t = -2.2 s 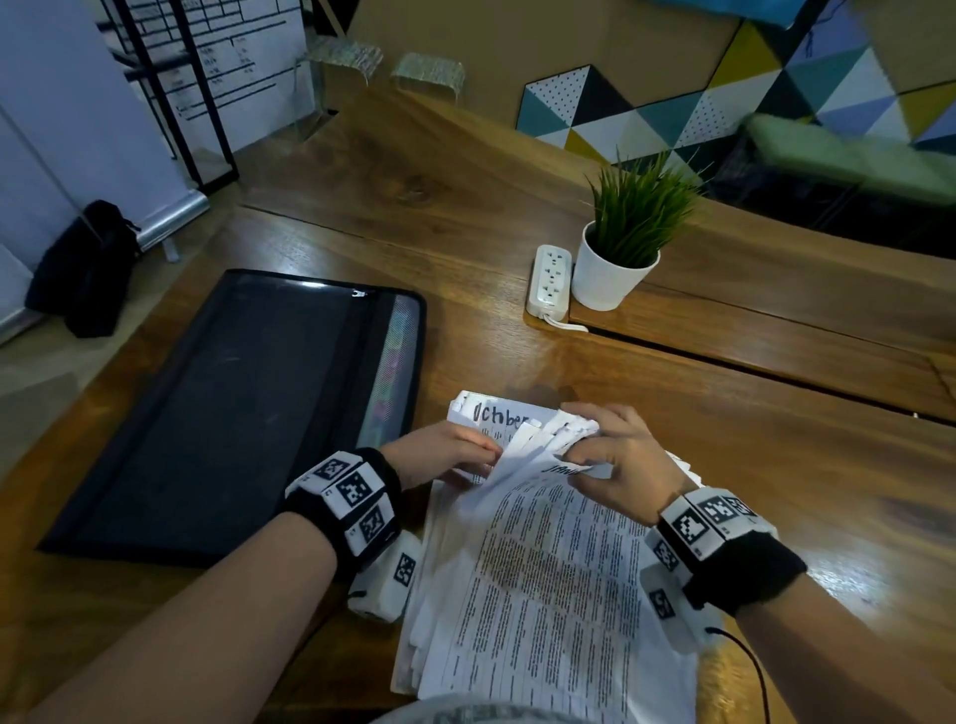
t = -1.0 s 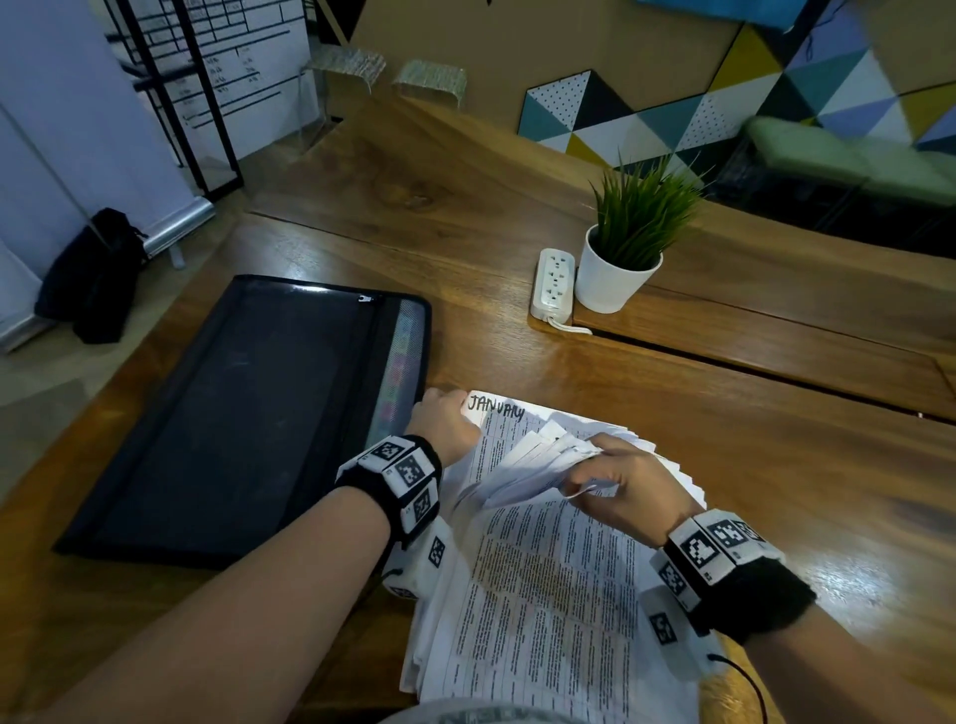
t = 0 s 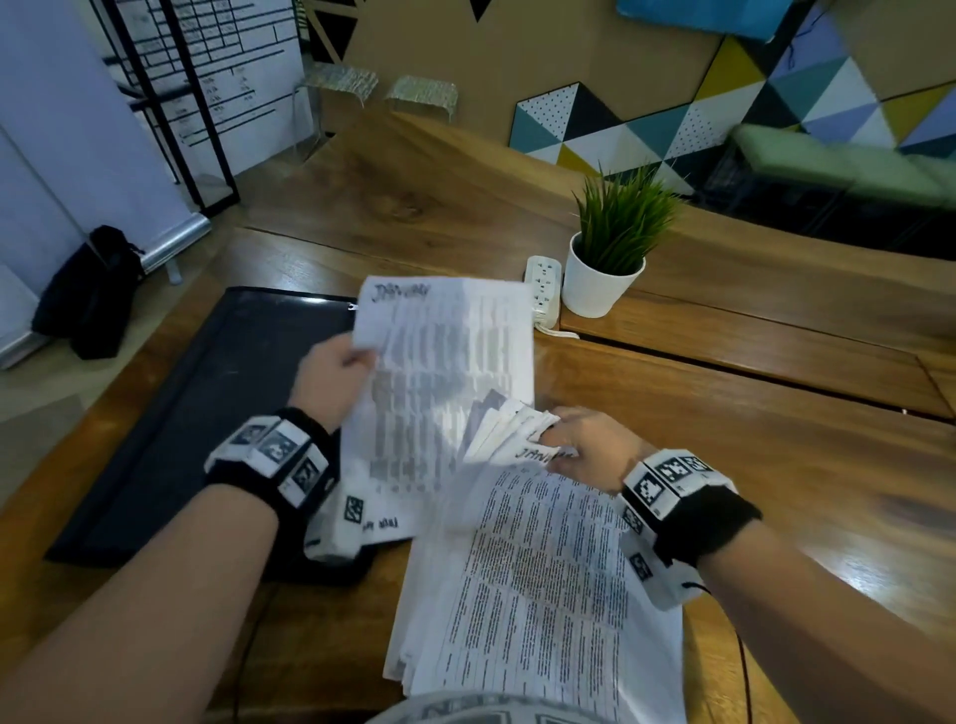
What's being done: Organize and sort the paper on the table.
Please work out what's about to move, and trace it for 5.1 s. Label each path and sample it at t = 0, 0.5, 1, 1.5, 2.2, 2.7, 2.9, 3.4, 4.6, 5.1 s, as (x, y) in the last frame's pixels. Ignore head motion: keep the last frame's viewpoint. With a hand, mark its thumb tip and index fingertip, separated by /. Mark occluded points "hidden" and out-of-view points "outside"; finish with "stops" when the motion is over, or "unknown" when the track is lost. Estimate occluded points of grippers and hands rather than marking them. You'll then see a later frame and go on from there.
stack of printed papers: (530, 575) (535, 565) (456, 684) (456, 684) (542, 559) (533, 564) (535, 564) (543, 574) stops
printed sheet labeled January: (436, 400) (298, 352) (474, 500) (484, 468) hidden hidden hidden hidden hidden hidden
printed sheet labeled January: (550, 590) (551, 577) (624, 561) (571, 569) (562, 581) (549, 589) (551, 589) (558, 604) (558, 599) (557, 593)
left hand: (369, 357)/(384, 349) (216, 301)/(219, 310) (454, 430)/(454, 443) (506, 489)/(508, 472) (475, 470)/(468, 483) (485, 450)/(478, 420) (485, 447)/(482, 434) (522, 477)/(526, 478) (506, 431)/(507, 412) (529, 456)/(539, 451)
right hand: (543, 463)/(538, 455) (561, 454)/(549, 445) (661, 418)/(636, 406) (549, 438)/(549, 424) (587, 475)/(572, 452) (566, 485)/(556, 472) (562, 488)/(551, 475) (562, 484)/(536, 465) (584, 477)/(587, 432) (568, 472)/(570, 426)

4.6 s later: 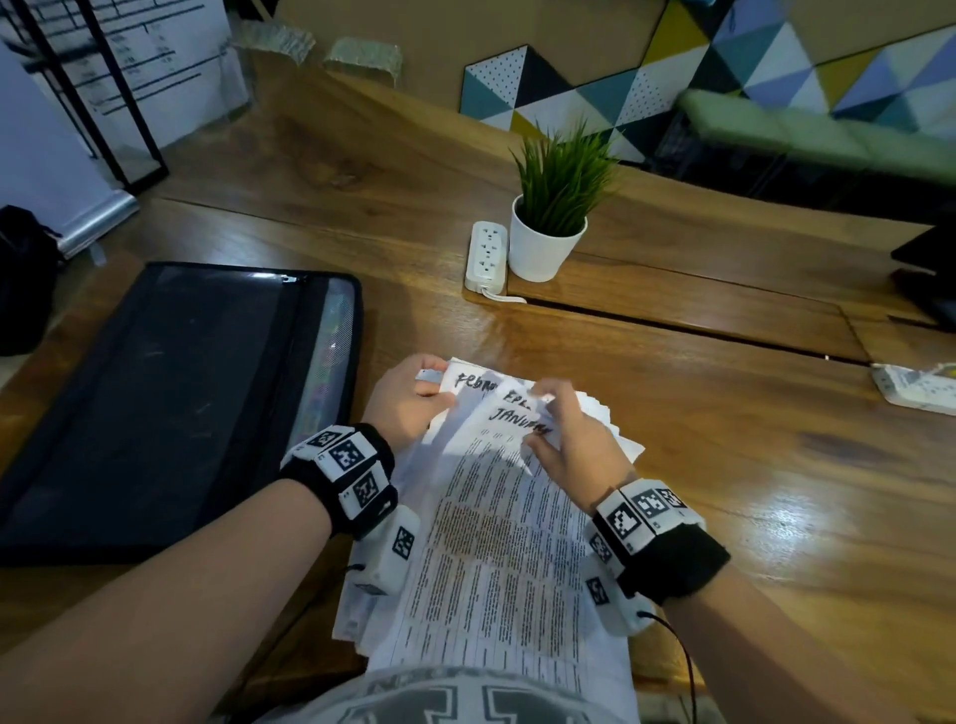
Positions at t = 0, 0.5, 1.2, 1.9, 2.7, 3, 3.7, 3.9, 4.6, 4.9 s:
stack of printed papers: (493, 530) (489, 532) (492, 519) (501, 525) (503, 514) (510, 523) (510, 516) (511, 521) stops
printed sheet labeled January: (505, 552) (505, 547) (501, 543) (511, 553) (507, 534) (518, 547) (522, 542) (523, 550) stops
left hand: (451, 396)/(451, 377) (474, 419)/(482, 413) (423, 419)/(412, 423) (423, 414)/(426, 390) (429, 419)/(434, 387) (443, 418)/(432, 417) (467, 397)/(460, 411) (446, 418)/(460, 397) (458, 412)/(462, 393) (448, 407)/(459, 396)
right hand: (527, 435)/(529, 391) (512, 431)/(514, 387) (524, 438)/(522, 417) (524, 451)/(514, 445) (523, 443)/(512, 438) (529, 448)/(518, 438) (527, 431)/(514, 420) (527, 443)/(517, 432) (540, 456)/(524, 443) (534, 441)/(525, 426)

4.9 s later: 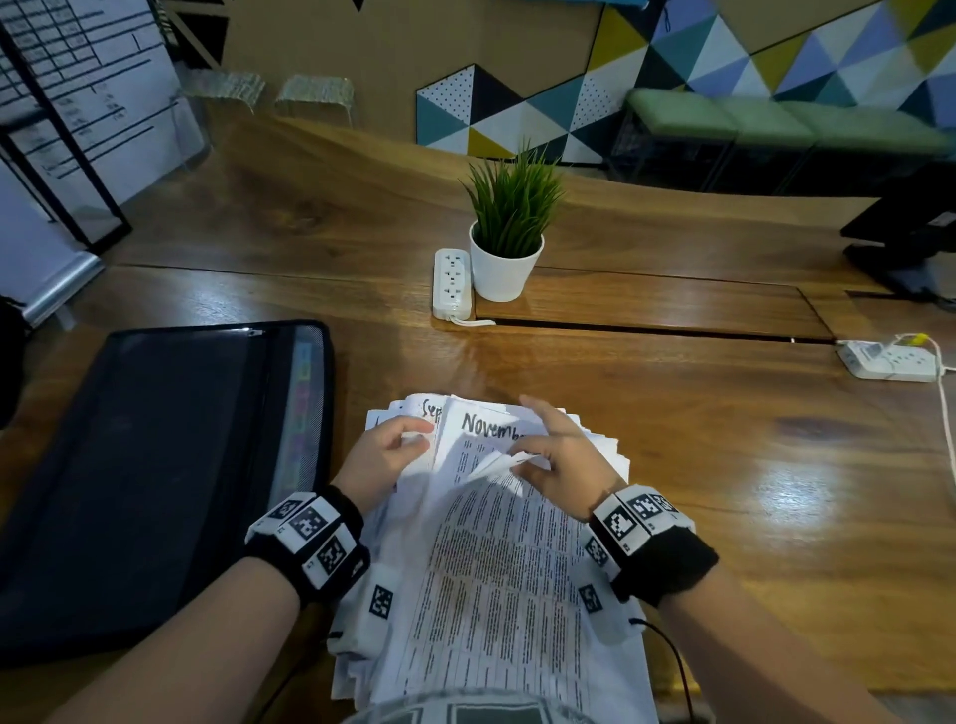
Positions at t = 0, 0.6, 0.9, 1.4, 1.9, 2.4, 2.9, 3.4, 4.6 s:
left hand: (426, 443)/(436, 430) (417, 453)/(430, 428) (426, 458)/(440, 440) (447, 460)/(445, 472) (445, 449)/(434, 462) (442, 449)/(453, 453) (410, 461)/(433, 438) (450, 465)/(461, 462) (424, 454)/(434, 452)
right hand: (514, 466)/(504, 452) (523, 453)/(516, 424) (516, 464)/(498, 449) (516, 463)/(501, 430) (519, 459)/(512, 455) (509, 465)/(507, 458) (511, 470)/(502, 458) (518, 475)/(498, 463) (523, 488)/(500, 477)

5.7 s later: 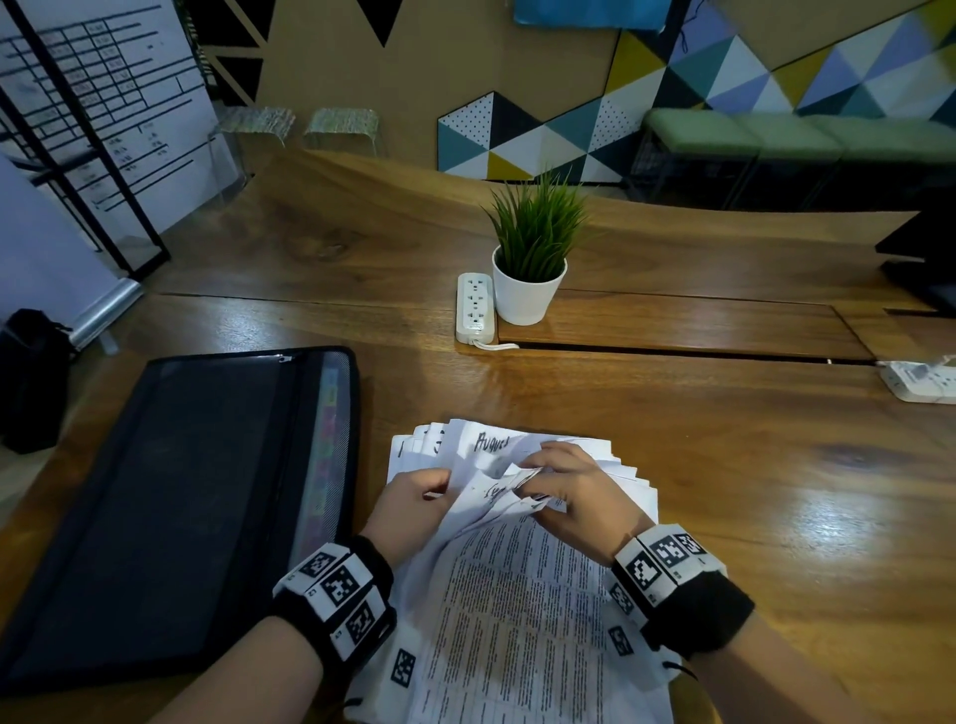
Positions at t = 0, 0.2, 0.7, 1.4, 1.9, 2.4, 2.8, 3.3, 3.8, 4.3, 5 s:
left hand: (467, 491)/(458, 509) (462, 491)/(463, 495) (447, 491)/(435, 494) (466, 478)/(430, 499) (474, 493)/(464, 492) (470, 483)/(484, 507) (432, 487)/(429, 497) (463, 494)/(461, 481) (464, 505)/(476, 524) (432, 481)/(432, 471) (458, 492)/(453, 473)
right hand: (533, 512)/(515, 500) (531, 512)/(515, 500) (542, 520)/(522, 515) (547, 516)/(532, 511) (545, 509)/(528, 497) (538, 505)/(527, 490) (546, 521)/(527, 507) (536, 519)/(516, 510) (545, 523)/(522, 514) (541, 517)/(524, 508) (540, 517)/(516, 509)

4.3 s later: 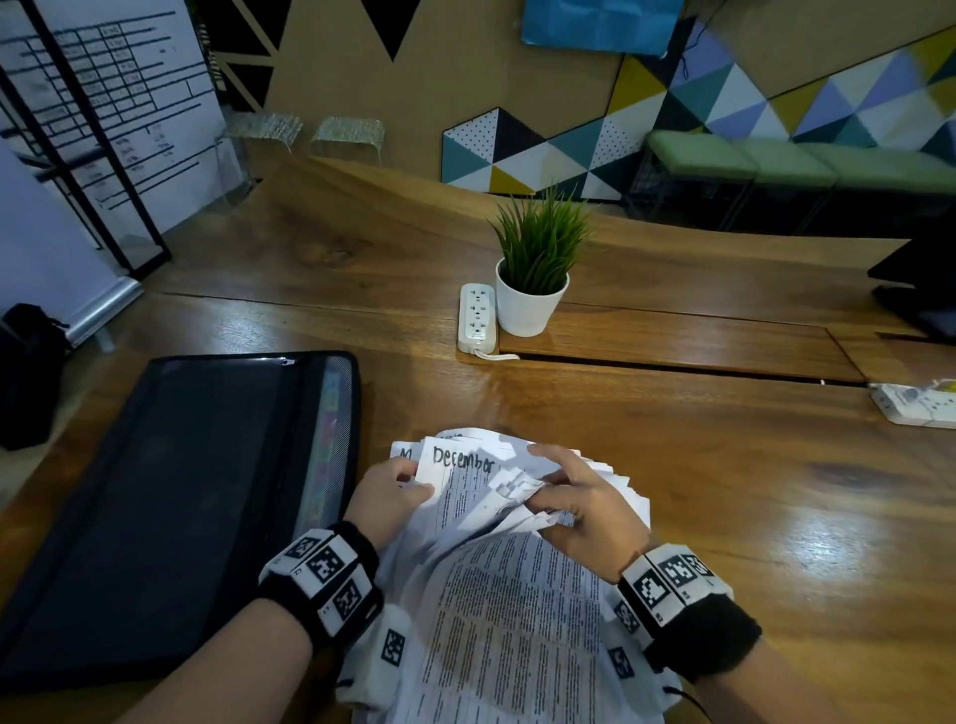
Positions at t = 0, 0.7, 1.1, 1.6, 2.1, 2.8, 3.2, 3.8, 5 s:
printed sheet labeled January: (526, 624) (528, 622) (527, 622) (521, 619) (522, 611) (523, 616) (528, 620) (532, 622) (523, 600)
printed sheet labeled March: hidden hidden hidden (410, 453) (410, 453) (410, 453) (403, 460) (411, 463) (332, 298)
left hand: (431, 487)/(432, 477) (457, 499)/(452, 481) (452, 467)/(446, 495) (429, 488)/(427, 473) (443, 497)/(460, 482) (462, 506)/(453, 470) (433, 500)/(433, 494) (423, 475)/(420, 495) (310, 271)/(313, 209)
right hand: (539, 527)/(522, 516) (539, 527)/(515, 517) (546, 529)/(523, 515) (538, 520)/(521, 503) (536, 518)/(516, 504) (532, 516)/(513, 501) (548, 531)/(524, 521) (543, 536)/(520, 521) (526, 479)/(516, 463)

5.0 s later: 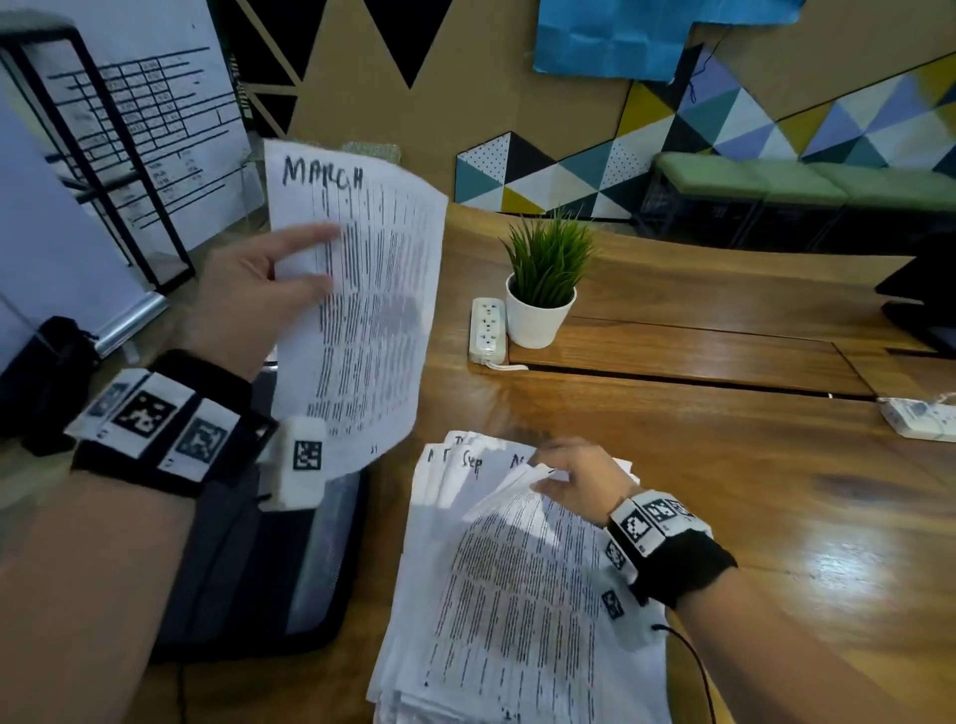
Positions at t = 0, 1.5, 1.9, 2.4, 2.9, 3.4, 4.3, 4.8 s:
stack of printed papers: (518, 590) (523, 599) (523, 599) (523, 599) (523, 599) (523, 599) (523, 599) (534, 604)
printed sheet labeled January: hidden hidden (473, 457) (492, 472) hidden hidden hidden hidden
printed sheet labeled January: (530, 600) (544, 587) (549, 579) (546, 603) (544, 606) (548, 595) (544, 630) (543, 654)
printed sheet labeled March: (356, 306) hidden hidden hidden hidden hidden (524, 485) (537, 524)
left hand: (336, 282)/(342, 226) (489, 515)/(483, 492) (462, 473)/(479, 492) (472, 488)/(473, 482) (478, 489)/(476, 471) (464, 454)/(467, 476) (476, 497)/(475, 447) (448, 499)/(443, 508)
right hand: (534, 483)/(524, 468) (529, 444)/(532, 430) (544, 433)/(539, 428) (529, 482)/(528, 479) (535, 482)/(525, 472) (548, 468)/(535, 463) (586, 523)/(564, 501) (575, 556)/(552, 547)

